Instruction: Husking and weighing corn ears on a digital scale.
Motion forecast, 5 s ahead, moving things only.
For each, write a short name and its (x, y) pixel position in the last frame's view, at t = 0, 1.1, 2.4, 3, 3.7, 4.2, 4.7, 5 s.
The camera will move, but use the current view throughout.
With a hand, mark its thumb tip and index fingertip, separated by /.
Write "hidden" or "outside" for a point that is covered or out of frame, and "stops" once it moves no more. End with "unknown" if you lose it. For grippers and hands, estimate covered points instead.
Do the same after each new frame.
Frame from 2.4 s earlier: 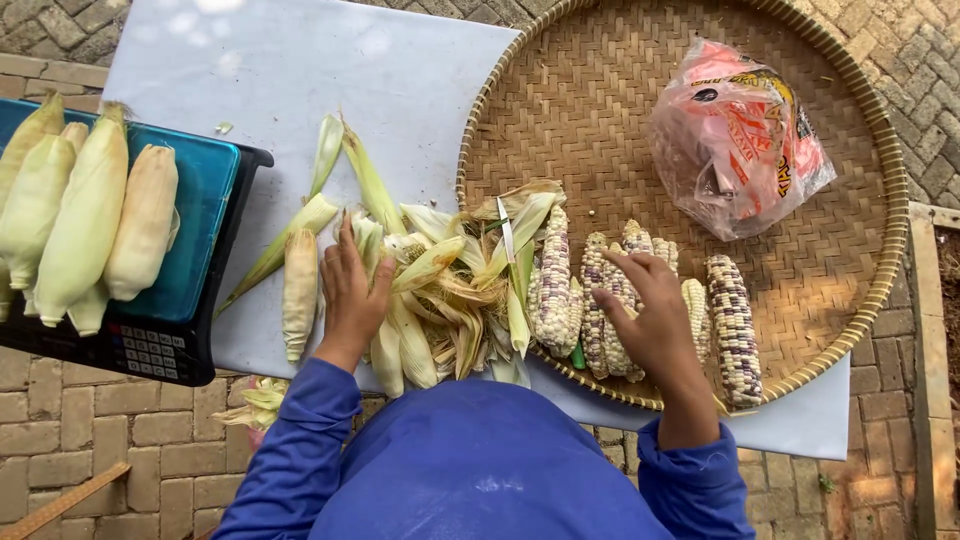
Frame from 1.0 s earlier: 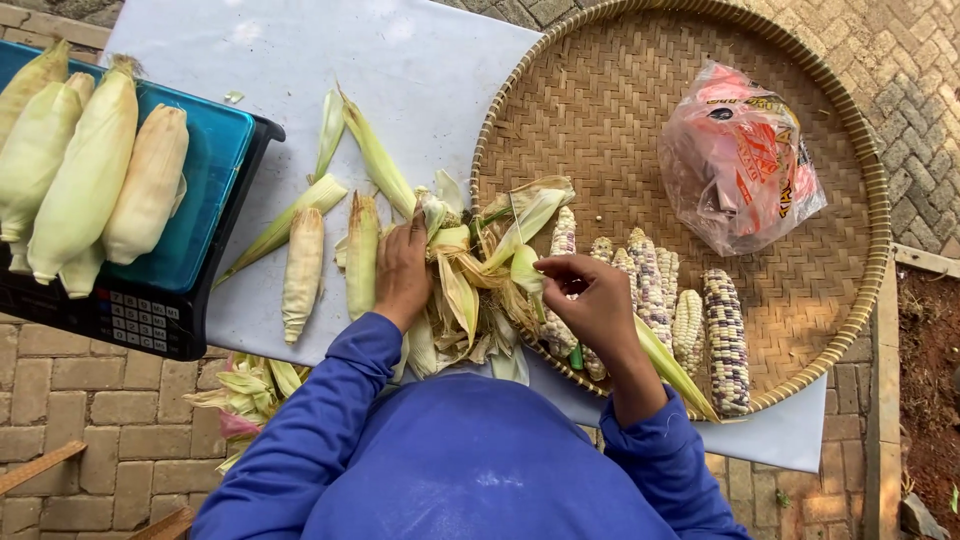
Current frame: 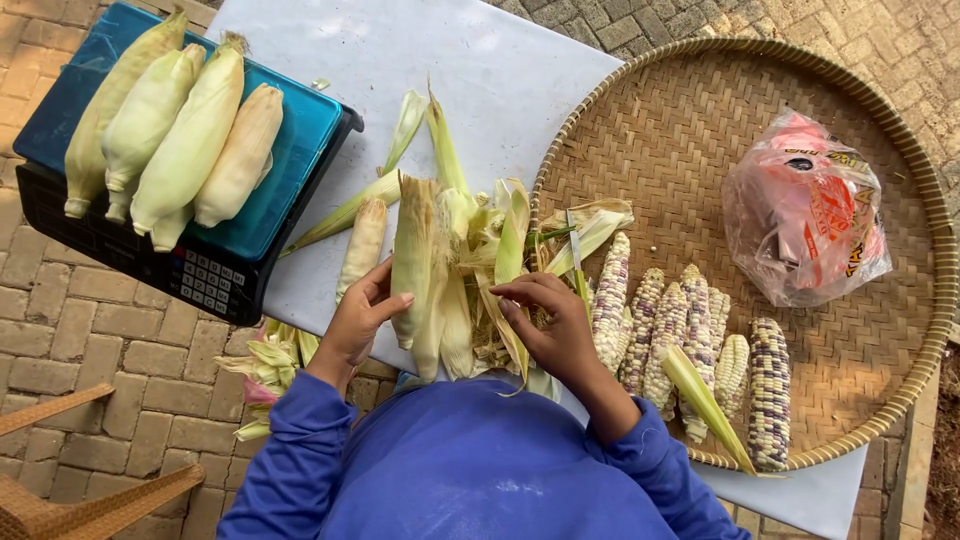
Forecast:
purple-and-white corn ear, initially in green husk: (414, 258) (524, 287) (532, 290) (527, 299) (513, 267) (513, 268) (528, 290) (514, 291)
small corn ear in tan husk: (363, 247) (361, 255) (383, 250) (372, 254) stops
left hand: (416, 298)/(411, 256) (384, 273)/(348, 235) (393, 291)/(368, 238) (510, 344)/(513, 282) (504, 311)/(490, 258) (505, 321)/(493, 259) (504, 342)/(509, 277) (479, 310)/(499, 280)
right hand: (499, 308)/(494, 288) (505, 301)/(526, 250) (540, 292)/(533, 257) (557, 309)/(577, 260) (530, 321)/(546, 313) (537, 325)/(542, 316) (583, 275)/(579, 254) (573, 281)/(561, 275)

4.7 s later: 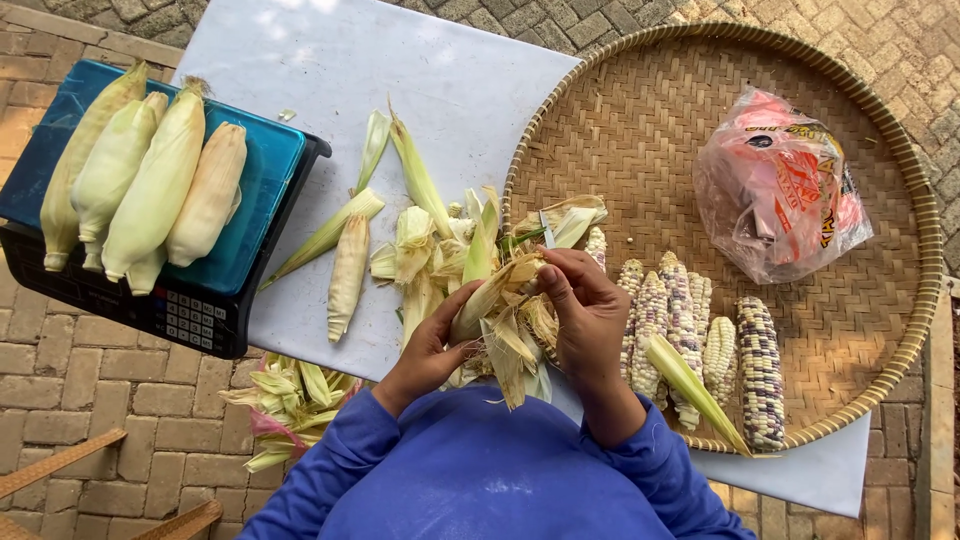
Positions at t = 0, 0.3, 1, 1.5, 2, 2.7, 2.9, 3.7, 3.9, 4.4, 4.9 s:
purple-and-white corn ear, initially in green husk: (497, 295) (483, 298) (478, 281) (507, 285) (537, 270) (543, 279) (544, 281) (500, 274) (504, 268) (489, 255) (465, 264)
left hand: (482, 349)/(481, 284) (454, 320)/(473, 288) (450, 289)/(487, 295) (489, 319)/(499, 299) (493, 333)/(504, 311) (491, 326)/(499, 298) (490, 330)/(503, 316) (494, 339)/(492, 288) (489, 334)/(483, 280) (482, 305)/(488, 275) (437, 216)/(468, 231)
right hand: (545, 275)/(541, 255) (537, 282)/(526, 278) (501, 329)/(527, 251) (515, 294)/(528, 245) (554, 289)/(555, 246) (553, 290)/(557, 233) (560, 290)/(560, 232) (497, 306)/(533, 236) (480, 299)/(538, 219) (481, 287)/(474, 276) (464, 276)/(456, 283)

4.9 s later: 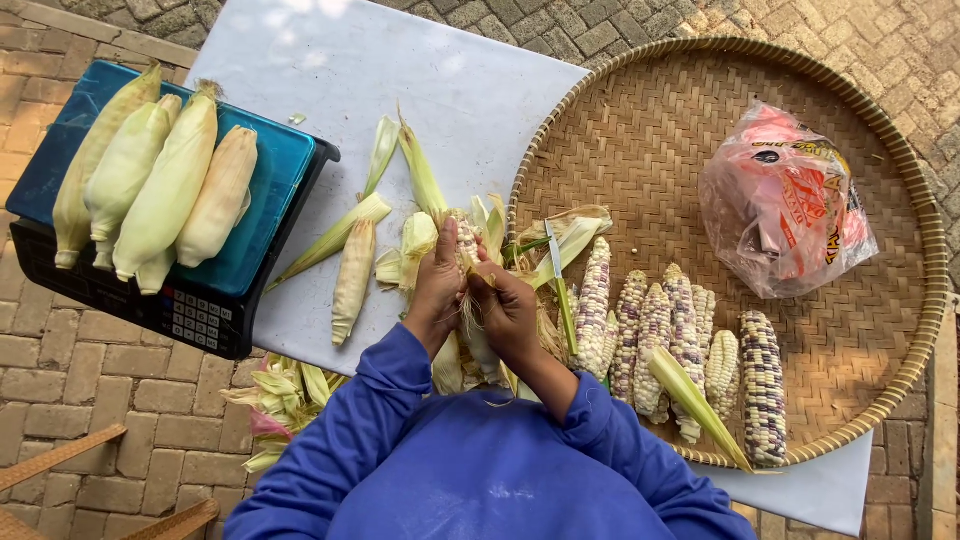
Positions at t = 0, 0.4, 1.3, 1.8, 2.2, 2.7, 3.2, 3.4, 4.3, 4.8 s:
purple-and-white corn ear, initially in green husk: (471, 270) (388, 206) (459, 243) (457, 247) (473, 256) (481, 264) (471, 257) (456, 253) (426, 248) (416, 251)
left hand: (444, 222)/(474, 237) (327, 148)/(367, 164) (426, 224)/(450, 196) (414, 231)/(438, 205) (433, 247)/(464, 226) (453, 255)/(463, 234) (489, 264)/(473, 224) (450, 232)/(464, 225) (420, 209)/(419, 206) (397, 180)/(404, 198)
right hand: (470, 283)/(461, 289) (486, 357)/(476, 360) (479, 254)/(478, 263) (488, 244)/(485, 244) (460, 268)/(488, 214) (501, 252)/(479, 227) (545, 228)/(520, 246) (553, 224)/(528, 248) (434, 318)/(445, 291) (429, 326)/(441, 319)

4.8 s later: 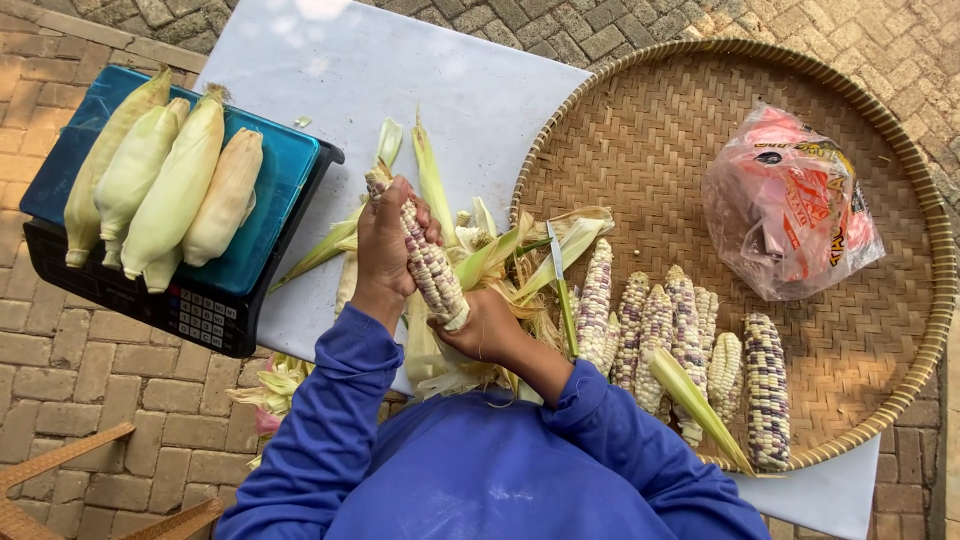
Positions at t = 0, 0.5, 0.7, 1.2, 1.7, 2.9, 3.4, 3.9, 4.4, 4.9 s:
purple-and-white corn ear, initially in green husk: (418, 252) (429, 251) (426, 258) (358, 272) (385, 301) (405, 286) (404, 280) (315, 270) (382, 274) (340, 248)
left hand: (399, 181)/(407, 200) (435, 188)/(439, 207) (429, 195)/(438, 208) (309, 219)/(363, 179) (360, 266)/(388, 188) (360, 245)/(403, 234) (377, 244)/(390, 233) (258, 251)/(292, 234) (331, 252)/(378, 194) (277, 222)/(301, 198)
right hand: (431, 326)/(444, 320) (445, 344)/(448, 334) (451, 348)/(458, 334) (457, 311)/(485, 249) (419, 272)/(429, 222) (417, 261)/(424, 232) (419, 263)/(416, 249) (443, 281)/(457, 268) (423, 271)/(404, 253) (451, 275)/(471, 257)

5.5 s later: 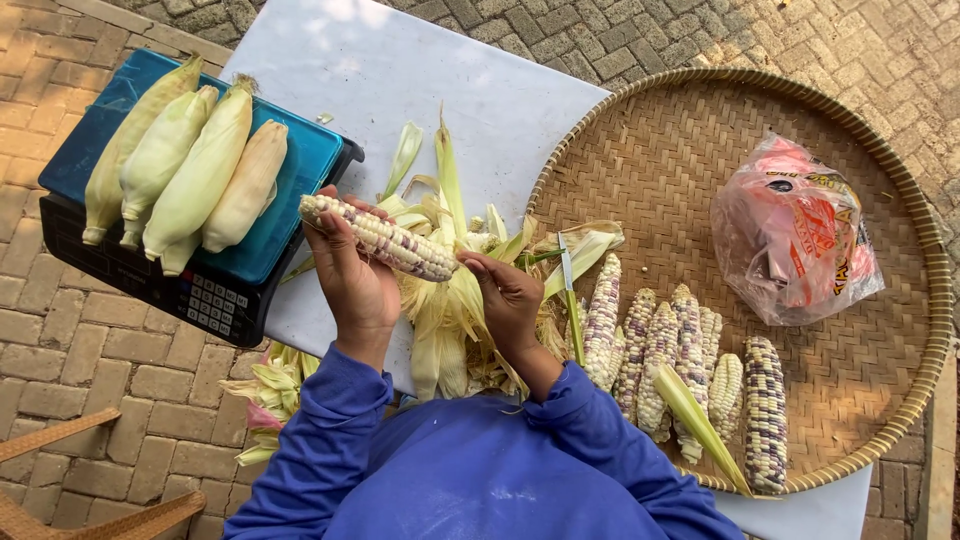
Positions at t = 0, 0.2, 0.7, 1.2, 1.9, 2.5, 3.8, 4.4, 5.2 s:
purple-and-white corn ear, initially in green husk: (379, 239) (327, 228) (359, 235) (399, 240) (427, 244) (510, 230) (434, 253) (443, 254) (493, 221)
left hand: (325, 219)/(335, 192) (256, 217)/(267, 188) (279, 211)/(306, 177) (351, 220)/(349, 181) (405, 232)/(393, 193) (451, 261)/(441, 233) (411, 237)/(429, 209) (433, 248)/(420, 204) (447, 252)/(448, 236)
right hand: (470, 265)/(465, 252) (468, 278)/(481, 266) (467, 278)/(460, 270) (428, 297)/(448, 229) (453, 262)/(457, 229) (542, 235)/(495, 244) (483, 258)/(486, 249) (503, 242)/(490, 249) (523, 250)/(476, 246)

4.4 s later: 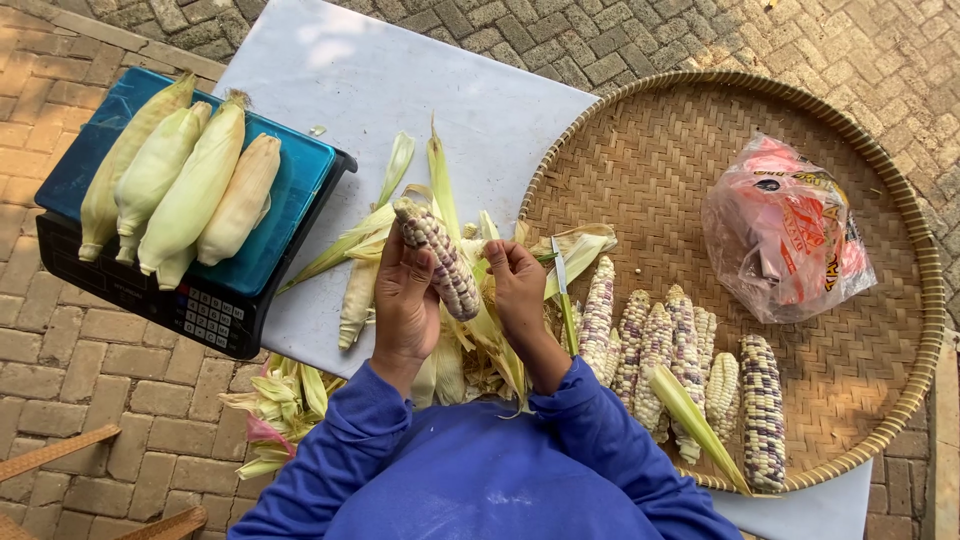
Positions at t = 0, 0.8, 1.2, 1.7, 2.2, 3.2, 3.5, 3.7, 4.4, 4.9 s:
purple-and-white corn ear, initially in green husk: (438, 260) (487, 226) (451, 259) (432, 258) (408, 255) (759, 383) stops
long green husk leaf: (698, 424) (698, 424) (698, 424) (698, 424) (698, 424) (700, 405) (705, 382) (584, 331) hidden hidden
pile of loose corn husks: (458, 307) (458, 307) (458, 307) (458, 307) (458, 307) (458, 307) (458, 307) (458, 307) (440, 273) (422, 271)
left hand: (425, 254)/(411, 211) (440, 258)/(441, 242) (429, 253)/(440, 217) (420, 245)/(420, 206) (361, 234)/(385, 199) unknown
right hand: (495, 247)/(484, 254) (515, 254)/(469, 251) (498, 256)/(457, 293) (440, 283)/(453, 241) (459, 285)/(463, 251) (701, 413)/(720, 392) (697, 393)/(704, 379) (580, 330)/(588, 302) (432, 337)/(469, 263) (437, 304)/(427, 244)

